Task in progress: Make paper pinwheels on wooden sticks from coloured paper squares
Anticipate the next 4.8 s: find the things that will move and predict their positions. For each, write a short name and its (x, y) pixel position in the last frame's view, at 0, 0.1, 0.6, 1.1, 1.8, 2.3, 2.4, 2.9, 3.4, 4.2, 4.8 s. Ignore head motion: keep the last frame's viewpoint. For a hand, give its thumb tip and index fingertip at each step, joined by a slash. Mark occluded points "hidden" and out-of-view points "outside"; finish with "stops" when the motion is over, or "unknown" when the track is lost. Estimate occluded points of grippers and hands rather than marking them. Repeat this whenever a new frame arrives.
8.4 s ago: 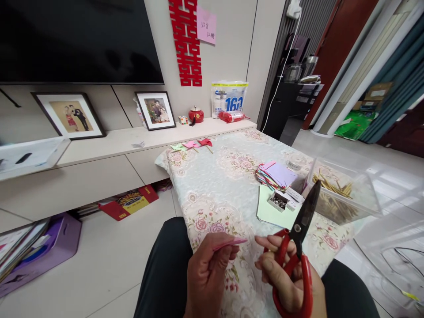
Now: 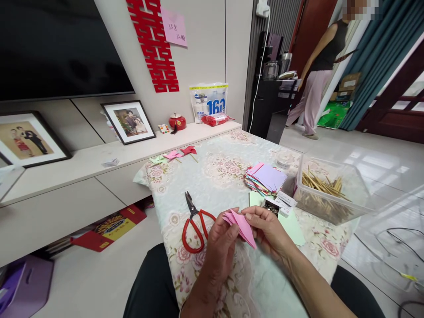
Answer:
pink paper square: (240, 226) (241, 227) (241, 228) (238, 220) (243, 232) (246, 235) (239, 226) (237, 226) (238, 222) (245, 221) (242, 221)
left hand: (239, 225)/(237, 211) (237, 223)/(237, 212) (238, 221)/(234, 219) (227, 216)/(234, 217) (242, 225)/(236, 218) (244, 233)/(240, 214) (238, 229)/(233, 213) (240, 230)/(233, 212) (242, 231)/(236, 213) (240, 224)/(237, 219) (233, 220)/(231, 221)
right hand: (244, 215)/(244, 214) (245, 215)/(244, 215) (244, 216)/(238, 207) (242, 224)/(237, 206) (248, 221)/(239, 204) (248, 220)/(240, 208) (249, 222)/(240, 208) (246, 220)/(241, 210) (244, 222)/(236, 219) (246, 217)/(243, 218) (248, 216)/(244, 214)

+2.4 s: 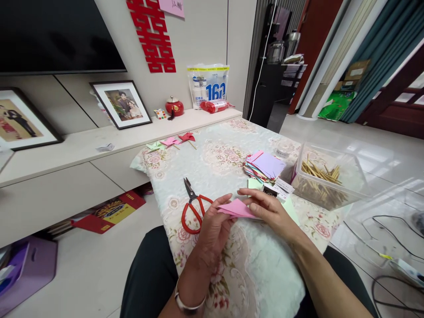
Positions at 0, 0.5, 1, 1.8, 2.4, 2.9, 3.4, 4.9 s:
left hand: (237, 212)/(232, 197) (238, 212)/(232, 196) (241, 214)/(235, 197) (239, 207)/(235, 203) (232, 203)/(229, 205) (228, 200)/(226, 201) (230, 203)/(229, 202) (228, 200)/(225, 194)
right hand: (247, 205)/(239, 192) (245, 203)/(240, 195) (243, 205)/(235, 203) (245, 201)/(241, 202) (247, 200)/(243, 199) (246, 217)/(241, 183) (240, 212)/(239, 184) (245, 215)/(238, 187)

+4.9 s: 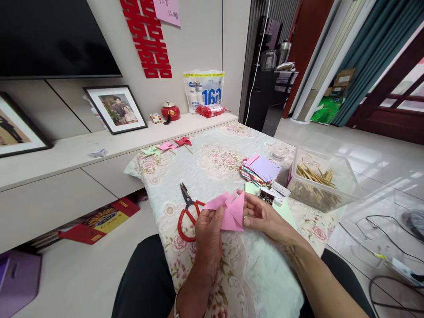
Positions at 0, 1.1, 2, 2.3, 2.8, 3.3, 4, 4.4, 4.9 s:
pink paper square: (231, 210) (236, 207) (238, 217) (238, 217) (234, 216) (236, 210) (239, 222) (234, 213) (232, 210)
left hand: (225, 205)/(222, 199) (236, 213)/(236, 204) (239, 218)/(235, 213) (239, 217)/(236, 212) (236, 214)/(232, 209) (228, 206)/(233, 205) (242, 218)/(240, 215) (238, 214)/(234, 206) (234, 212)/(231, 206)
right hand: (243, 221)/(235, 192) (240, 214)/(239, 194) (241, 217)/(240, 200) (242, 215)/(240, 199) (240, 219)/(238, 194) (243, 209)/(243, 191) (244, 215)/(239, 194) (244, 212)/(242, 187) (243, 212)/(243, 185)

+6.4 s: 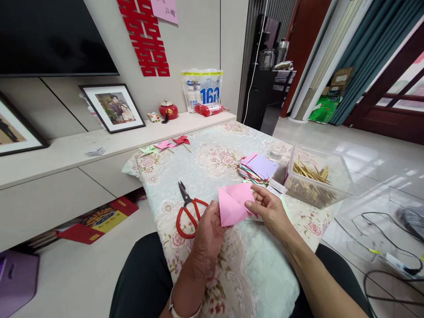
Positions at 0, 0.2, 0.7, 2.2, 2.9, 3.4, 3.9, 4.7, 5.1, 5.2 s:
pink paper square: (235, 203) (234, 196) (228, 204) (228, 204) (228, 203) (224, 201) (226, 202) (228, 205) (233, 204) (236, 199)
left hand: (217, 200)/(228, 200) (225, 205)/(229, 194) (228, 206)/(224, 200) (230, 208)/(228, 206) (231, 208)/(229, 206) (227, 207)/(223, 203) (225, 207)/(222, 202) (224, 211)/(226, 202) (230, 196)/(230, 194) (227, 189)/(231, 192)
right hand: (246, 203)/(246, 186) (244, 198)/(248, 186) (235, 207)/(241, 185) (232, 214)/(235, 220) (232, 214)/(235, 221) unknown

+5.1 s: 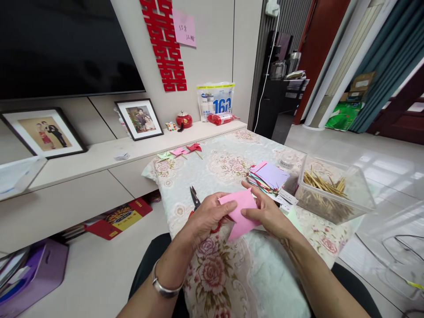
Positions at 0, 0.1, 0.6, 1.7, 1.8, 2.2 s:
pink paper square: (240, 211) (244, 206) (245, 201) (235, 204) stops
left hand: (238, 203)/(238, 201) (235, 195)/(239, 200) (248, 201)/(246, 197) (239, 206)/(239, 204) stops
right hand: (242, 211)/(241, 183) (245, 207)/(245, 180) (246, 200)/(249, 178) (251, 213)/(242, 214) stops

